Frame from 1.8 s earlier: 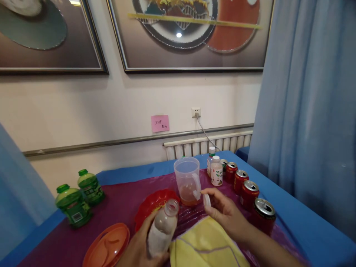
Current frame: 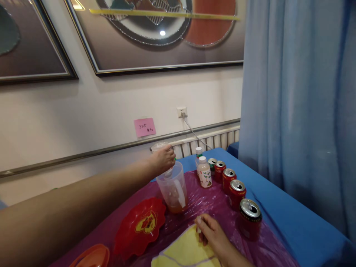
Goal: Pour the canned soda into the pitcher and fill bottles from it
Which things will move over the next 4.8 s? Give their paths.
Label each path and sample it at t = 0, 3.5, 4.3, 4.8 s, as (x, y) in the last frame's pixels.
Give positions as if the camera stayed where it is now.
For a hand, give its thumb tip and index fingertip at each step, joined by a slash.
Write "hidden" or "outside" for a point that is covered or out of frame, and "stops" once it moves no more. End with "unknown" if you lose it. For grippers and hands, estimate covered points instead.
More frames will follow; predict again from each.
white bottle with pink-print label: (163, 157) outside stops
white bottle with green-leaf label: (204, 173) (204, 177) outside outside
white bottle cap: (199, 226) outside stops
white bottle cap: (202, 159) (202, 162) (160, 265) outside
right hand: (197, 218)/(198, 230) (199, 165)/(201, 161) outside outside

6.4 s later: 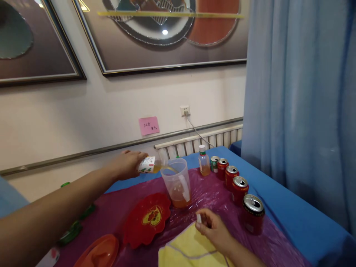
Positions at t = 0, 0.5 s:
white bottle with green-leaf label: (151, 163) (169, 153)
left hand: (137, 171)/(148, 162) (166, 153)/(172, 154)

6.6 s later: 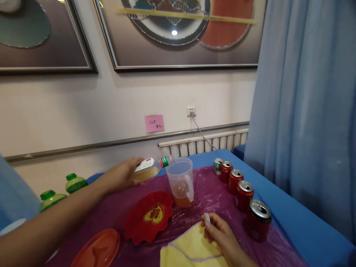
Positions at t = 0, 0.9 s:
clear bottle with green neck band: (149, 168) (174, 152)
left hand: (141, 181)/(146, 162) (176, 150)/(180, 154)
right hand: (206, 222)/(202, 223) (211, 223)/(206, 216)

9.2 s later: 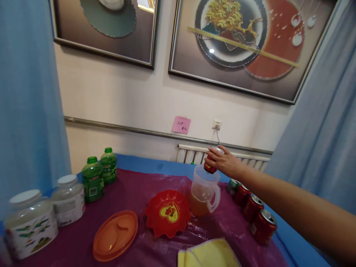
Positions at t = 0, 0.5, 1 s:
red soda can with black top band: (213, 160) (214, 165) (201, 191)
right hand: (214, 163)/(206, 161) (217, 166)/(208, 161) (198, 196)/(201, 180)

